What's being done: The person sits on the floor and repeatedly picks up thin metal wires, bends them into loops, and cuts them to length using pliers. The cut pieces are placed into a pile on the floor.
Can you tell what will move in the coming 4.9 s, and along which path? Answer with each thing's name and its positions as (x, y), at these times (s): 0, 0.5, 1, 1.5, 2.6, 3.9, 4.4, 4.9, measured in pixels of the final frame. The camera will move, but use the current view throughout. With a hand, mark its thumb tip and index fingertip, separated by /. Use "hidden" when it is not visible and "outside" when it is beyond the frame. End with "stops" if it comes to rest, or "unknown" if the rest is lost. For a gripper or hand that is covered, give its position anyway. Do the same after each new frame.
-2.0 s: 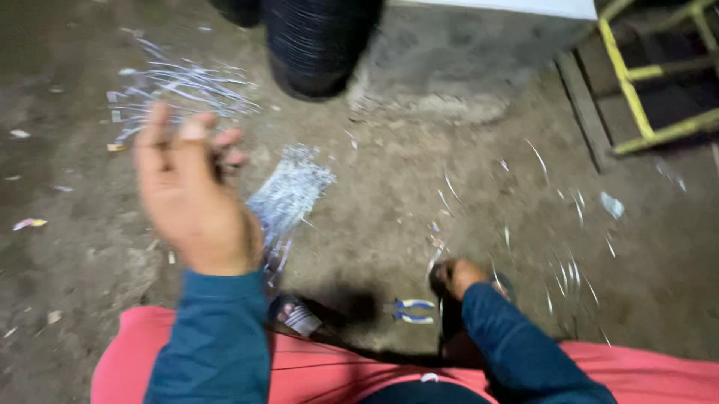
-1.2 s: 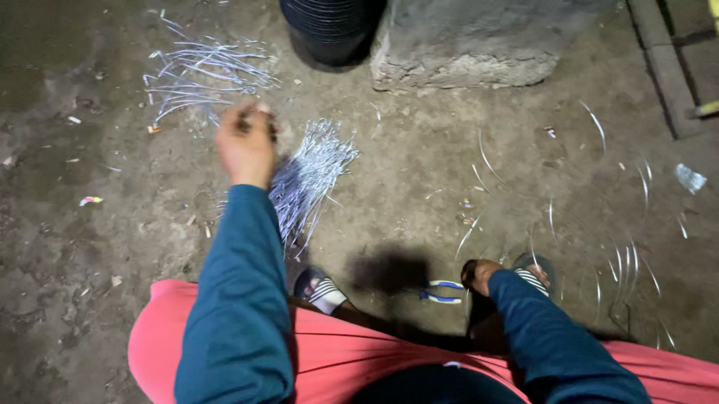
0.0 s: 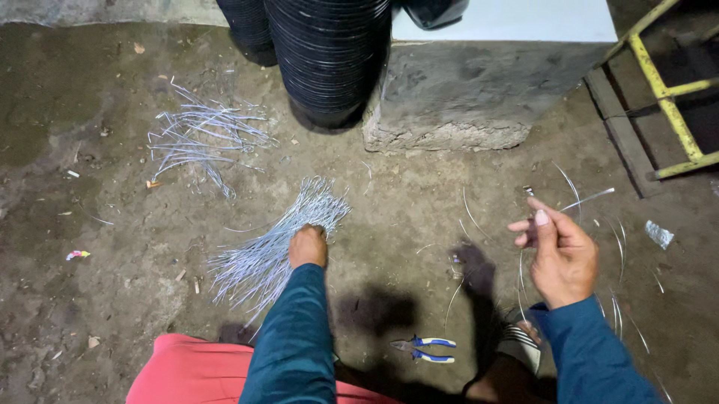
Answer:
long thin metal wire: (556, 212) (423, 232) (456, 233) (465, 233) (463, 239) (483, 236) (482, 241) (473, 241)
left hand: (323, 231)/(322, 231) (395, 185)/(389, 173) (452, 199)/(444, 182) (449, 198)/(440, 176) (481, 216)/(467, 179) (471, 255)/(470, 243) (472, 262)/(474, 248) (465, 261)/(463, 250)
right hand: (533, 220)/(526, 204) (432, 266)/(419, 258) (458, 263)/(447, 260) (467, 275)/(457, 276) (456, 245)/(449, 249) (508, 214)/(489, 217) (515, 216)/(497, 224) (497, 227)/(485, 232)

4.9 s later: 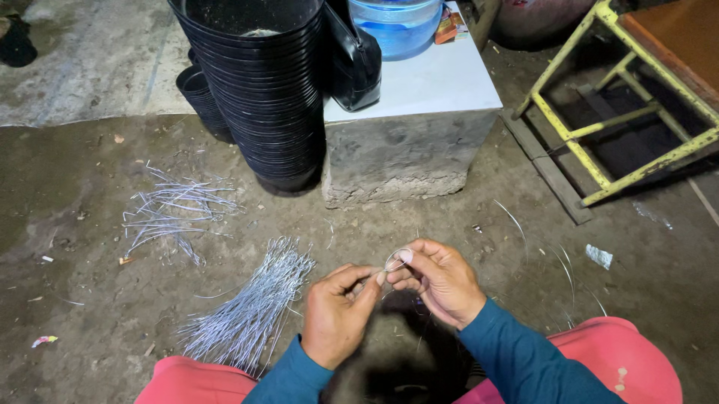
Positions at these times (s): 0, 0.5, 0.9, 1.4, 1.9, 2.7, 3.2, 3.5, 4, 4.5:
long thin metal wire: (388, 266) (383, 267) (381, 284) (401, 310) (384, 279) (398, 306) (380, 280) (382, 283) (393, 310) (380, 285)
left hand: (378, 281)/(378, 273) (372, 279)/(377, 275) (374, 292)/(373, 282) (386, 318)/(392, 311) (372, 285)/(374, 278) (388, 314)/(392, 307) (369, 290)/(372, 278) (373, 297)/(374, 284) (381, 317)/(387, 309) (369, 297)/(373, 283)
right hand: (408, 254)/(400, 259) (400, 276)/(398, 265) (392, 301)/(389, 293) (404, 296)/(401, 300) (395, 289)/(385, 287) (403, 295)/(402, 296) (394, 290)/(387, 290) (394, 291)/(395, 287) (397, 301)/(396, 307) (391, 293)/(388, 299)

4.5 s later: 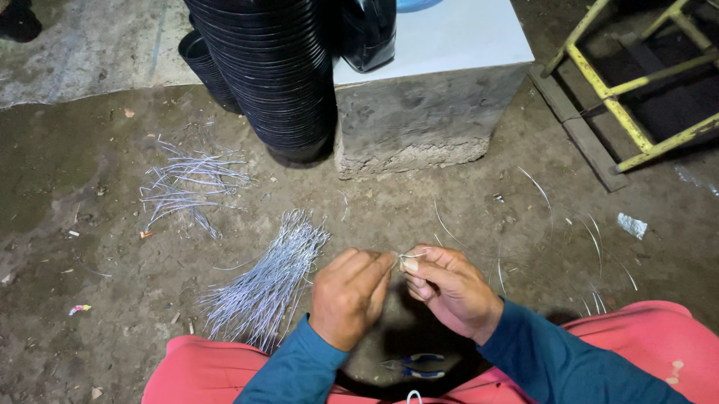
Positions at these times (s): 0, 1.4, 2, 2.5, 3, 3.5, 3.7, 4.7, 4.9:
long thin metal wire: (400, 256) (414, 279) (413, 278) (414, 284) (413, 280) (411, 283) (413, 285) (392, 258) (376, 248)
left hand: (388, 269)/(392, 254) (405, 293)/(406, 280) (398, 291)/(402, 275) (398, 301)/(406, 284) (399, 292)/(403, 279) (399, 295)/(402, 281) (402, 297)/(405, 284) (412, 283)/(421, 273) (398, 268)/(412, 266)
right hand: (411, 265)/(408, 270) (425, 280)/(430, 280) (432, 277)/(423, 262) (425, 293)/(428, 286) (428, 296)/(424, 280) (422, 289)/(421, 280) (421, 288)/(424, 283) (428, 280)/(432, 276) (421, 307)/(424, 288)

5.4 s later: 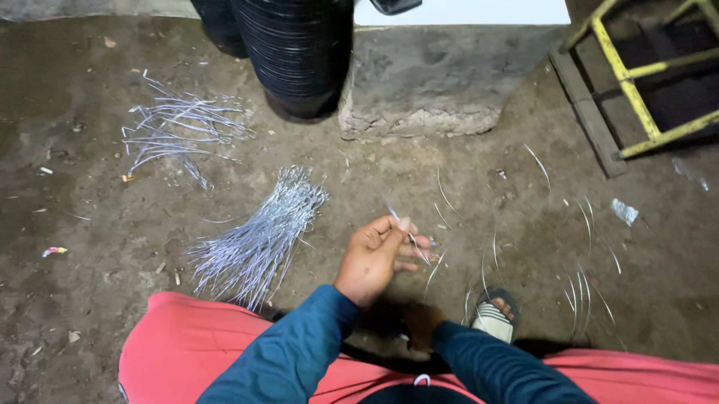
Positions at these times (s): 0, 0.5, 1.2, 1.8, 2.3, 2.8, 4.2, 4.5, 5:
blue and cream handled pliers: hidden hidden (504, 220) (513, 222) (450, 268) (440, 270) stops
long thin metal wire: (394, 215) (393, 200) (458, 247) (477, 202) (455, 177) (453, 187) (435, 208) (424, 219) (424, 221)
left hand: (404, 225)/(414, 234) (406, 230)/(417, 239) (443, 265)/(452, 276) (432, 271)/(435, 272) (404, 241)/(407, 243) (406, 244)/(408, 246) (412, 249)/(406, 242) (408, 256)/(407, 240) (409, 246)/(405, 242)
right hand: (410, 347)/(402, 319) (401, 324)/(399, 312) (466, 242)/(470, 226) (477, 238)/(480, 225) (444, 286)/(447, 287) (433, 288)/(439, 281) (435, 283)/(435, 264) stops

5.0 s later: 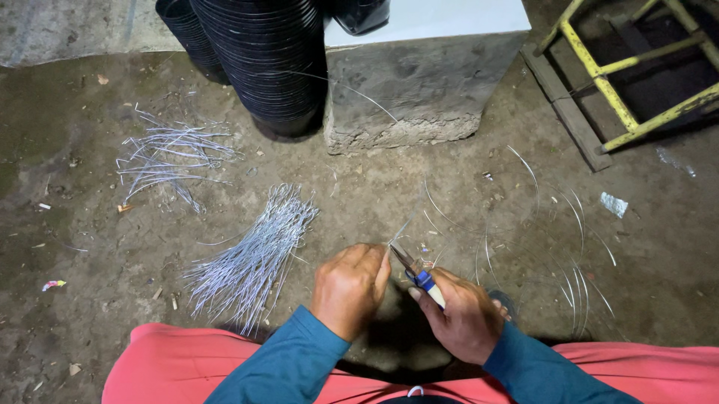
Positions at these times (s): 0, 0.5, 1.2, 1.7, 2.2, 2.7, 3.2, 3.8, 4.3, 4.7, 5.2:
blue and cream handled pliers: (420, 278) (418, 278) (419, 281) (417, 280) (418, 279) (419, 280) (419, 279) (436, 261) (439, 266) (429, 295) (425, 307)
long thin metal wire: (401, 229) (400, 231) (409, 226) (427, 213) (425, 211) (426, 212) (415, 214) (412, 215) (377, 235) (335, 245) (336, 262)
left hand: (387, 255)/(383, 251) (381, 256)/(384, 249) (379, 251)/(387, 254) (379, 251)/(389, 255) (379, 249)/(388, 255) (379, 249)/(388, 253) (379, 248)/(390, 252) (395, 264)/(409, 260) (386, 257)/(400, 257) (301, 206)/(313, 201) (274, 189)/(285, 182)
right hand: (415, 294)/(418, 273) (412, 297)/(415, 276) (411, 295)/(413, 278) (410, 295)/(409, 282) (409, 294)/(412, 283) (410, 293)/(414, 277) (412, 292)/(414, 277) (410, 285)/(429, 291) (422, 294)/(411, 284) (420, 327)/(411, 314) (414, 324)/(402, 305)

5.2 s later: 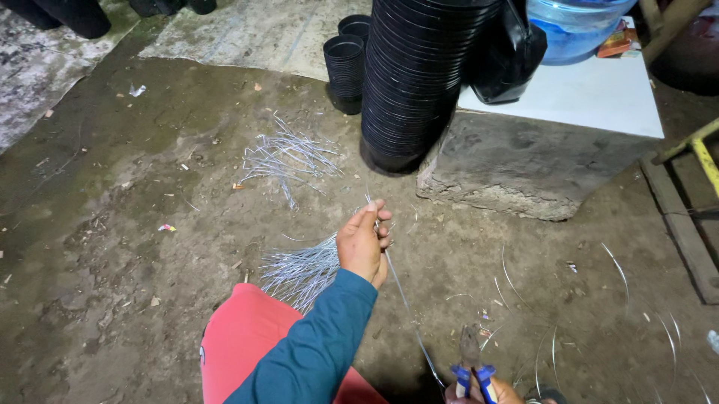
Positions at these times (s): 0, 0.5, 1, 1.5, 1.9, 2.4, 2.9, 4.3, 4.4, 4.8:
blue and cream handled pliers: (472, 370) (487, 334) stops
long thin metal wire: (401, 292) (449, 250) (465, 294) (468, 301) (469, 308) (468, 308) (468, 312) (468, 304) stops
left hand: (374, 208)/(383, 205) (444, 257)/(445, 265) (461, 299)/(464, 304) (463, 308)/(463, 316) (464, 311)/(464, 314) (463, 314)/(464, 320) (462, 318)/(464, 327) (464, 312)/(466, 316) stops
right hand: (456, 383)/(447, 359) (487, 347)/(469, 336) (483, 343)/(483, 353) (485, 343)/(490, 331) (481, 345)/(483, 335) (480, 343)/(486, 334) (481, 345)/(488, 346) (477, 344)/(470, 339) (479, 344)/(467, 341) (477, 344)/(476, 336)

